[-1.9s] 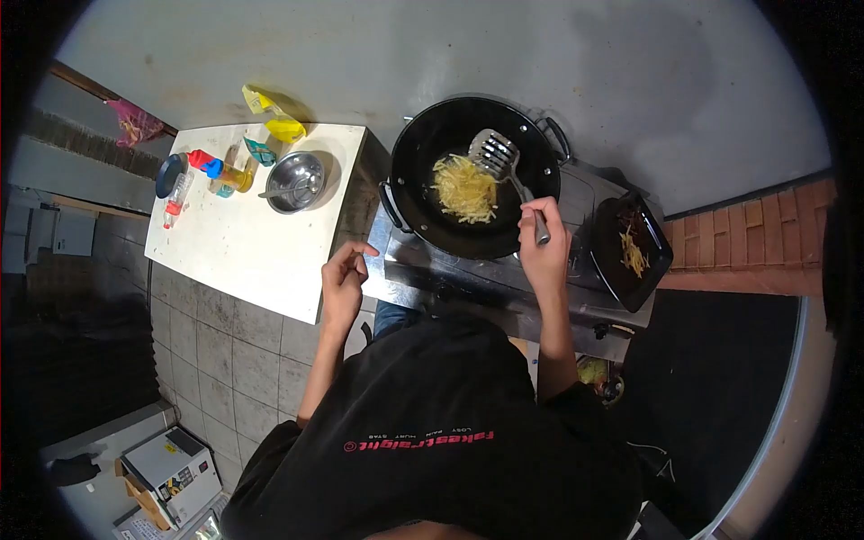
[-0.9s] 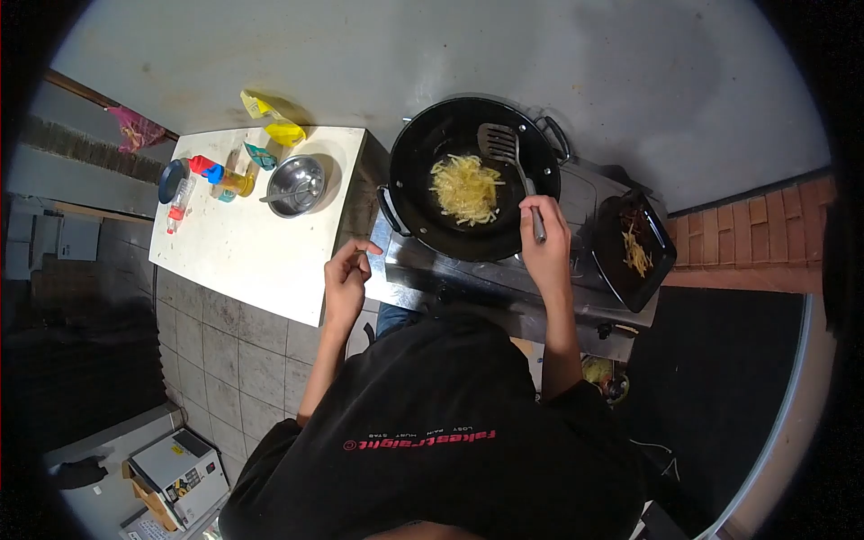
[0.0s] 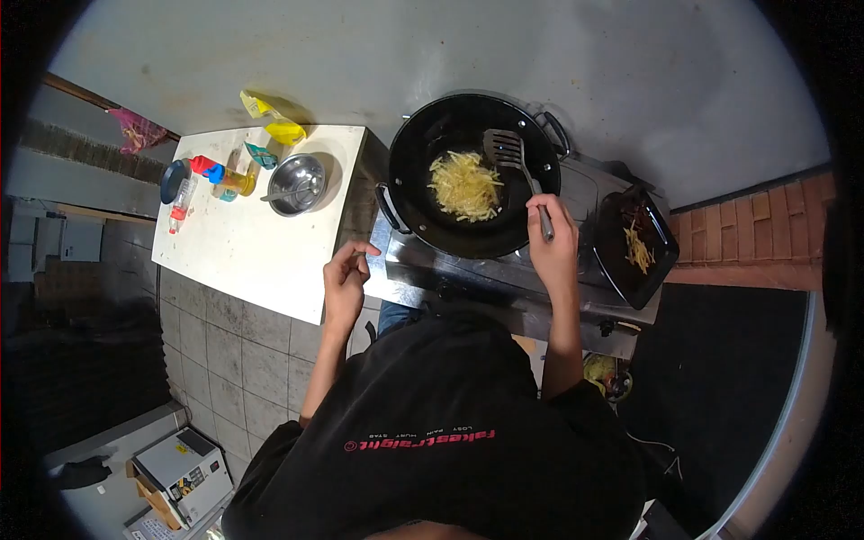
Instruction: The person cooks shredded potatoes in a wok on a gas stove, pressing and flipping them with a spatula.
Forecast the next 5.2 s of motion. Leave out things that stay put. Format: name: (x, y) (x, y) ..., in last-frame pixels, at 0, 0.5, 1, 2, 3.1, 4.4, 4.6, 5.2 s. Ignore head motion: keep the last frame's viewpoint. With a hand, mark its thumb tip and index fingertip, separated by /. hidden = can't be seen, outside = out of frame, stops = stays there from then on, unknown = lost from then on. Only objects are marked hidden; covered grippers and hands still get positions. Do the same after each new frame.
slotted metal spatula: (525, 171) (529, 175) (534, 176) (507, 163) (481, 236) (477, 169) (471, 162) (498, 166)
pile of pale yellow shredded potatoes: (464, 186) (464, 186) (464, 186) (455, 187) (453, 209) (456, 184) (455, 183) (465, 187)
right hand: (535, 209)/(536, 204) (538, 210)/(540, 206) (545, 185)/(548, 182) (526, 142)/(522, 152) (492, 296)/(480, 278) (489, 221)/(474, 199) (496, 216)/(471, 199) (512, 220)/(498, 199)

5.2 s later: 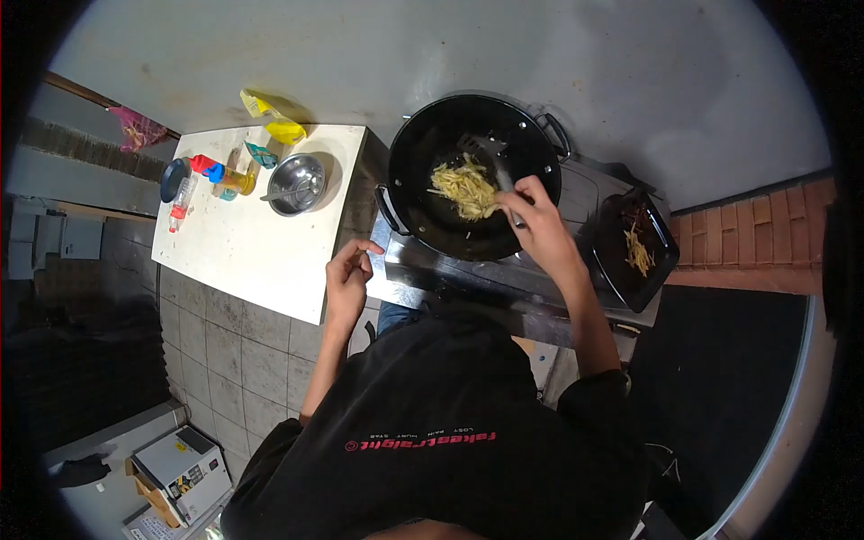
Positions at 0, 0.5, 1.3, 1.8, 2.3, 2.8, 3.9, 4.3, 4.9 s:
slotted metal spatula: (498, 169) (499, 168) (503, 186) (502, 206) (500, 195) (500, 179) (497, 185) (502, 167) (512, 161)
right hand: (512, 223)/(498, 201) (510, 198)/(506, 190) (525, 190)/(528, 199) (514, 214)/(523, 215) (512, 214)/(519, 212) (512, 219)/(516, 214) (510, 199)/(517, 201) (514, 218)/(511, 210) (522, 215)/(517, 205)

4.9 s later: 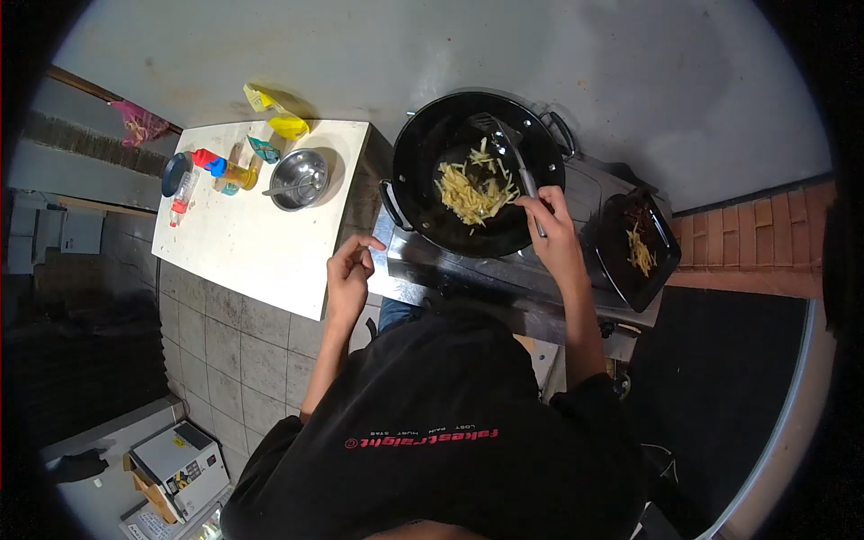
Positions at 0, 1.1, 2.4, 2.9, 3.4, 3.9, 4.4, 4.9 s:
slotted metal spatula: (517, 158) (529, 173) (504, 161) (531, 177) (527, 171) (505, 214) (486, 248) (482, 244)
right hand: (527, 213)/(522, 202) (538, 227)/(533, 217) (515, 206)/(513, 198) (533, 212)/(531, 205) (533, 215)/(533, 208) (532, 272)/(528, 256) (507, 315)/(489, 291) (502, 313)/(488, 285)

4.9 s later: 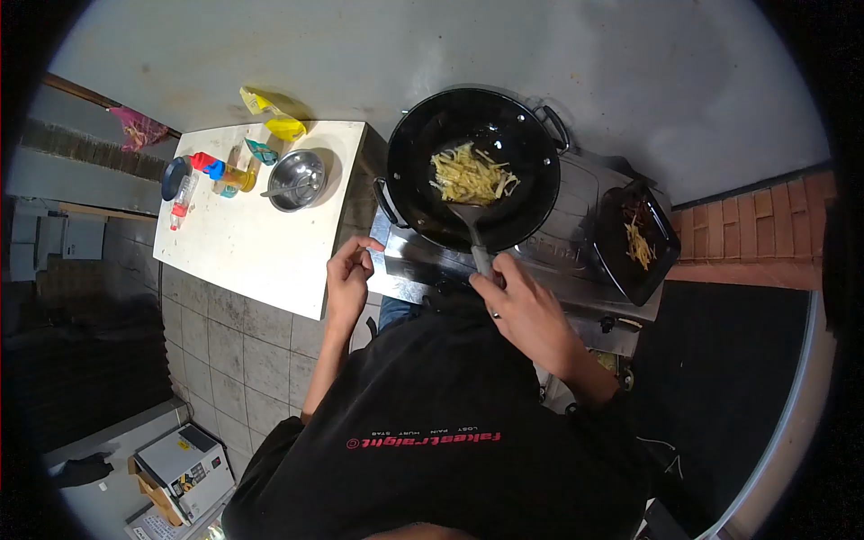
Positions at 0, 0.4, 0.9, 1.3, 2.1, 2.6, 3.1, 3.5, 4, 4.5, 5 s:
slotted metal spatula: (475, 239) (484, 212) (524, 159) (511, 155) (497, 195) (492, 201) (494, 199) (484, 202) (485, 202) (486, 197) (488, 188)
pile of pale yellow shredded potatoes: (470, 175) (476, 171) (476, 171) (469, 175) (450, 172) stops
left hand: (361, 277)/(381, 250) (358, 276)/(379, 248) (360, 274)/(380, 246) (355, 284)/(372, 252) (353, 231)/(377, 212) (356, 231)/(378, 212) (367, 203)/(376, 192) (372, 200)/(376, 187) (377, 199)/(371, 177) stops
right hand: (497, 308)/(482, 280) (489, 256)/(489, 241) (523, 135)/(537, 132) (499, 140)/(510, 130) (533, 201)/(531, 204) (511, 209)/(510, 210) (518, 217)/(510, 220) (510, 212)/(502, 215) (515, 209)/(507, 215) (508, 201)/(502, 208) (512, 198)/(505, 202)

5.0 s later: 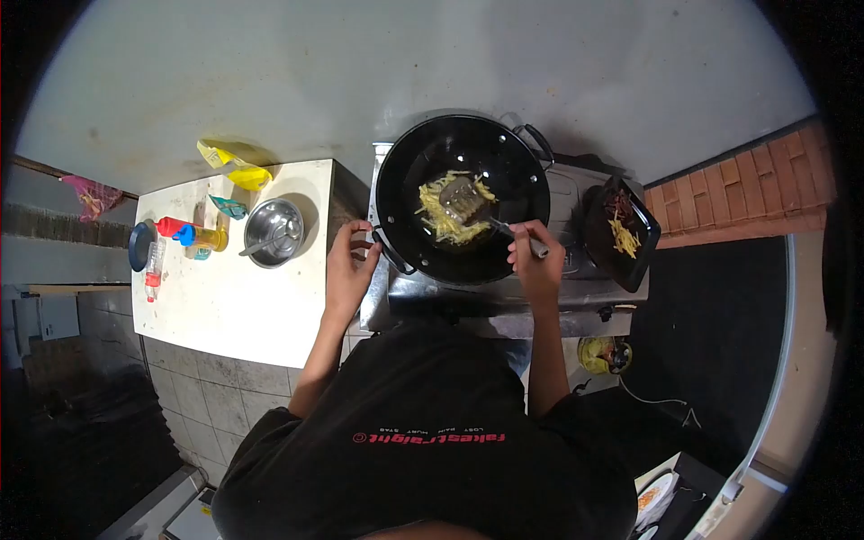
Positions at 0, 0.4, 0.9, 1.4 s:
left hand: (380, 247)/(370, 227) (371, 242)/(356, 236) (381, 247)/(356, 272) (389, 252)/(378, 277)
right hand: (517, 227)/(510, 232) (510, 230)/(508, 240) (501, 243)/(501, 244) (513, 240)/(512, 239)

